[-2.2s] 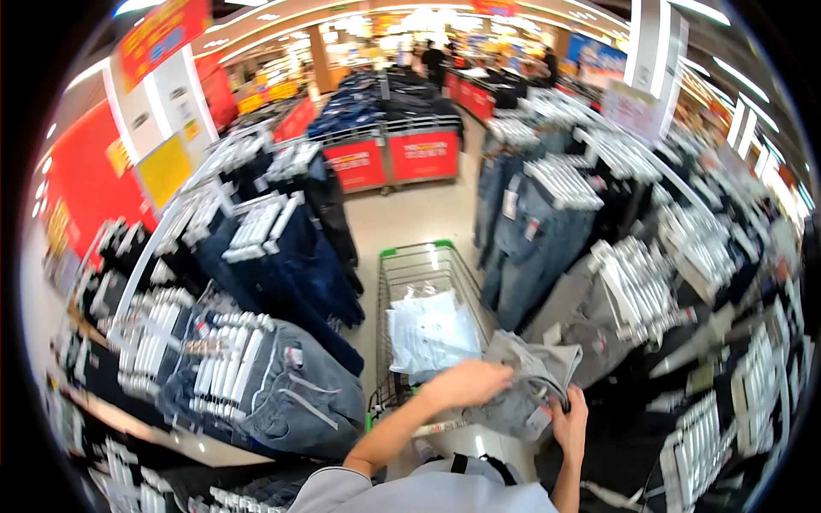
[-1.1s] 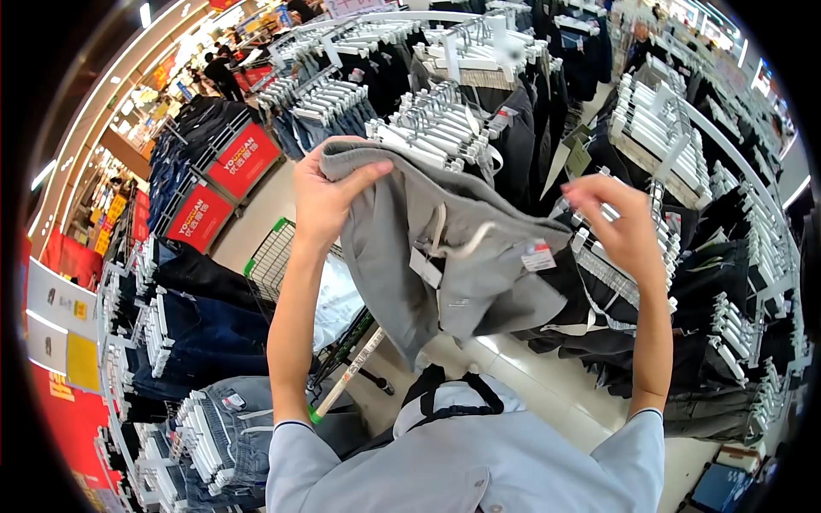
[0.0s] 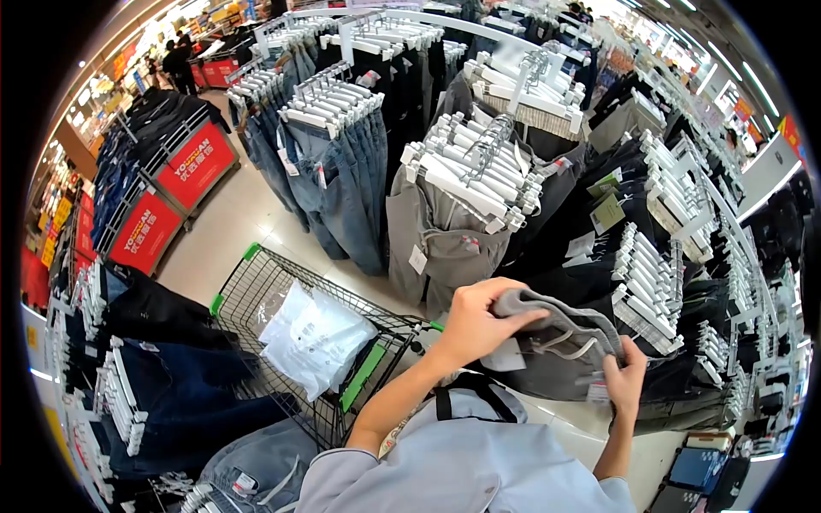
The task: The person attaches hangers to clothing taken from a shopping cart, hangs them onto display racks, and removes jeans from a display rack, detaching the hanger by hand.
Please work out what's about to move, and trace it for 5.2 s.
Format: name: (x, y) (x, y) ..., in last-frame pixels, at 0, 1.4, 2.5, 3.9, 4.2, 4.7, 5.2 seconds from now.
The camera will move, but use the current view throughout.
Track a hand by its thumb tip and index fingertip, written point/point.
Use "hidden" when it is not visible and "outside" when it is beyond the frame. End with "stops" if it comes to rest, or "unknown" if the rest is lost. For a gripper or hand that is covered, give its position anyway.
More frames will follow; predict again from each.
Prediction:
gray drawstring pants: (558, 349) (541, 331) (508, 321) (543, 315) (532, 307) (527, 308) (526, 312)
white clip hanger: (449, 187) (447, 205) (536, 298) (518, 274) (569, 295) (546, 276) (529, 279)
left hand: (536, 312)/(525, 294) (560, 325)/(532, 338) (490, 274)/(490, 263) (539, 272)/(528, 252) (517, 262)/(508, 276) (502, 243)/(508, 267) (499, 241)/(511, 260)
right hand: (608, 358)/(605, 349) (484, 219)/(485, 213) (570, 299)/(564, 305) (542, 266)/(522, 241) (588, 244)/(560, 246) (551, 280)/(551, 262) (536, 283)/(537, 265)

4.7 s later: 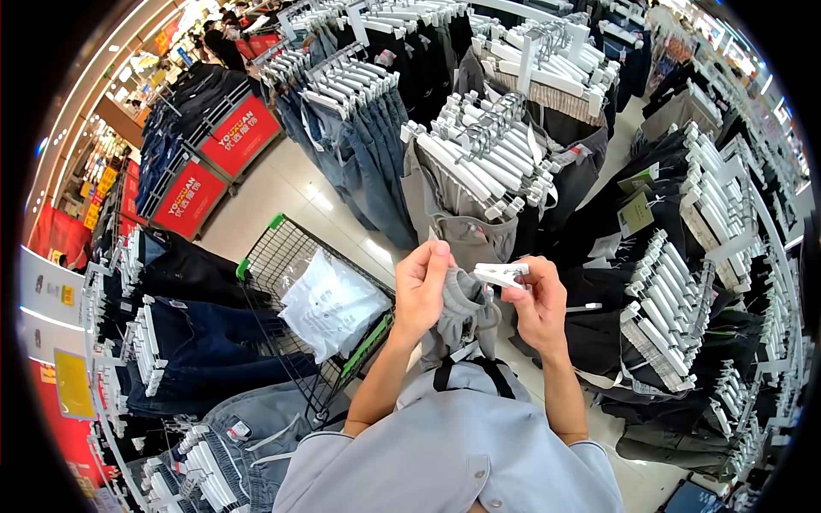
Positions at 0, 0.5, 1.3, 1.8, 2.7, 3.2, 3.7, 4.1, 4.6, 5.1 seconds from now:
gray drawstring pants: (462, 318) (460, 322) (475, 310) (455, 317) (517, 299) (503, 312) (501, 339) (502, 332) (528, 327) (531, 340)
white clip hanger: (507, 282) (484, 282) (512, 265) (514, 266) (541, 246) (546, 255) (425, 280) (438, 286) (460, 289) (463, 298)
left hand: (439, 241)/(451, 268) (433, 239)/(454, 261) (424, 266)/(428, 257) (397, 291)/(412, 270) (379, 221)/(425, 223) (429, 228)/(444, 229) (529, 304)/(524, 284) (543, 326)/(541, 294) (534, 304)/(540, 272) (538, 315)/(544, 286)
right hand: (505, 289)/(511, 267) (483, 290)/(490, 269) (526, 334)/(520, 336) (474, 293)/(469, 287) (630, 293)/(636, 306) (645, 281)/(658, 277) (515, 300)/(537, 283) (520, 310)/(545, 289) (538, 332)/(563, 344) (540, 341)/(565, 358)

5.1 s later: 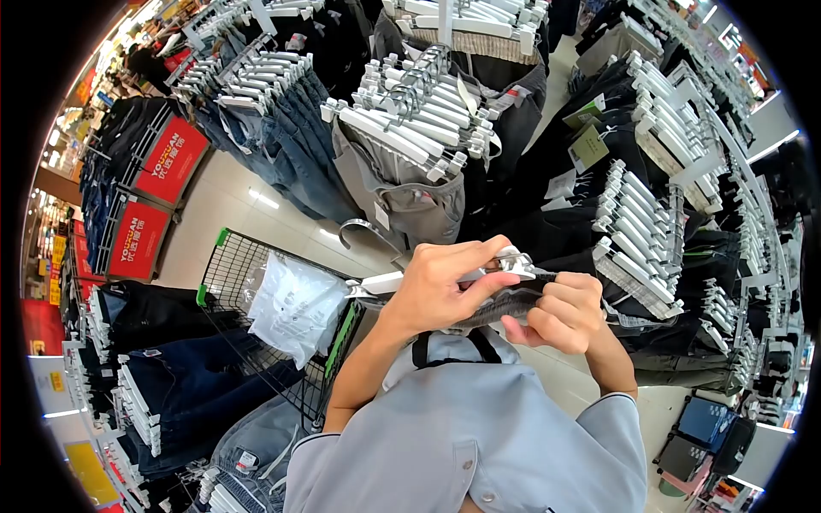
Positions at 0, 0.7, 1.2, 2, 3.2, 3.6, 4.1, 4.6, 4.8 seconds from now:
gray drawstring pants: (503, 308) (504, 318) (499, 318) (513, 305) (438, 245) (494, 271) (498, 280) (467, 273) (444, 247)
white clip hanger: (417, 278) (423, 287) (499, 271) (514, 276) (465, 230) (516, 234) (504, 260) (466, 245) (439, 206)
white clip hanger: (384, 136) (384, 136) (384, 136) (384, 136) (384, 136) (384, 136) (382, 136) (314, 216) (258, 283)
left hand: (505, 278)/(504, 245) (528, 299)/(526, 263) (518, 290)/(528, 246) (531, 287)/(538, 260) (522, 263)/(537, 249) (414, 148)/(390, 139) (402, 132)/(397, 141) (327, 221)/(328, 213) (261, 283)/(267, 280)
right hand: (513, 306)/(546, 320) (514, 317)/(552, 327) (555, 296)/(581, 315) (572, 277)/(599, 301) (537, 268)/(541, 253) (567, 275)/(572, 269) (552, 292)/(558, 286) (518, 269)/(523, 264) (489, 230)/(495, 226)

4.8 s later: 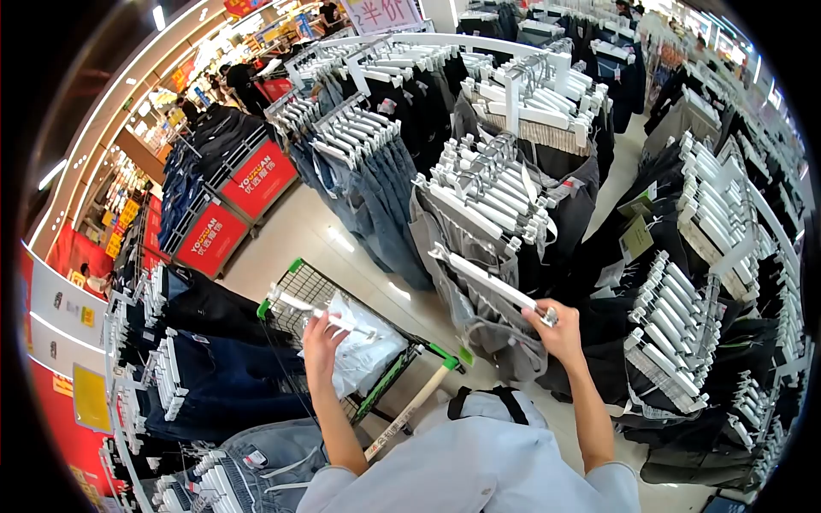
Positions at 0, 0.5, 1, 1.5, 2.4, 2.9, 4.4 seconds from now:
gray drawstring pants: (490, 321) (462, 270) (459, 267) (456, 278) stops
white clip hanger: (491, 283) (464, 213) (461, 225) (462, 212) stops
white clip hanger: (321, 314) (294, 381) (298, 376) (359, 345) (446, 224) (444, 218) (448, 226)
left hand: (323, 314)/(329, 313) (293, 383)/(298, 378) (302, 377)/(308, 376) (372, 350)/(370, 340) (312, 380)/(317, 382) (314, 389)/(318, 390) (335, 408)/(339, 407)
right hand: (525, 312)/(531, 309) (495, 237)/(502, 241) (493, 254)/(504, 254) (400, 351)/(398, 339) (458, 248)/(480, 248) (453, 242)/(476, 244) (461, 250)/(484, 238)

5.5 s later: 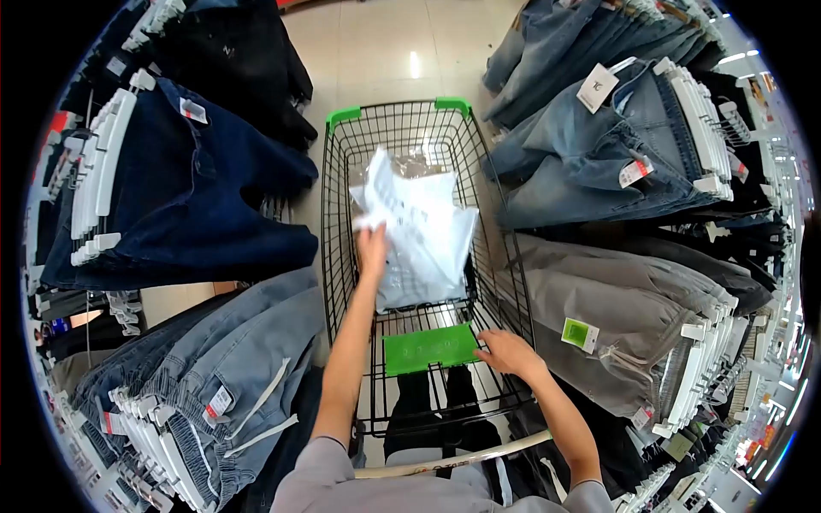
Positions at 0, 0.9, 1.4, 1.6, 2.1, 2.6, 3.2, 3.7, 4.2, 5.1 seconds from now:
empty white plastic bag: (417, 231) (392, 220) (408, 264) (396, 270) (488, 293) (402, 311) stops
frosted plastic garment bag: (413, 285) (415, 279) (391, 305) (365, 305) (390, 461) outside outside (507, 500) (542, 460) outside
folded black pants: hidden hidden hidden hidden hidden hidden outside (502, 508) (527, 472) outside
left hand: (383, 223)/(381, 218) (382, 231)/(373, 221) (403, 293)/(391, 275) (402, 304)/(391, 283) outside/(329, 499) outside outside/(618, 512) outside outside outside
right hand: (478, 351)/(482, 338) (481, 384)/(484, 376) (472, 390)/(475, 376) (472, 416)/(481, 381) (470, 374)/(464, 350) (516, 436)/(487, 433) (543, 498)/(577, 456) (642, 479)/(638, 459) (610, 444)/(605, 430) outside

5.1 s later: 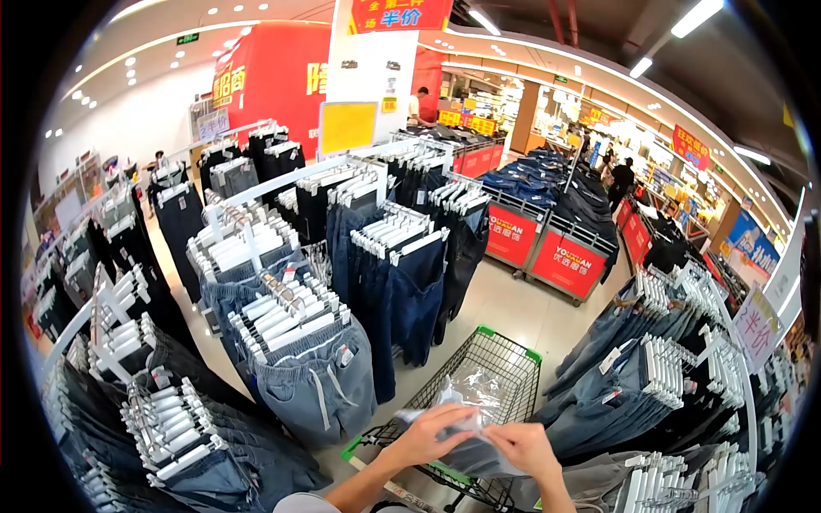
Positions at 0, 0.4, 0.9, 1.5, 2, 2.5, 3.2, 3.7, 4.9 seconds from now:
frosted plastic garment bag: (468, 442) (485, 471) (512, 479) (495, 470) (504, 472) (503, 472) (508, 478) (497, 476) (452, 450)
folded black pants: (472, 455) (478, 475) (496, 481) (485, 472) (491, 476) (489, 477) (495, 476) (492, 497) outside
left hand: (468, 434)/(475, 405) (473, 458)/(481, 452) (492, 467)/(501, 461) (458, 437)/(462, 435) (486, 451)/(489, 449) (480, 451)/(483, 449) (481, 456)/(484, 454) (511, 492)/(515, 491) (450, 399)/(439, 405)
right hand: (489, 437)/(486, 430) (492, 466)/(492, 459) (501, 472)/(509, 460) (559, 494)/(563, 491) (524, 486)/(527, 476) (512, 480)/(518, 477) (493, 497)/(484, 494) (473, 477)/(478, 465) outside

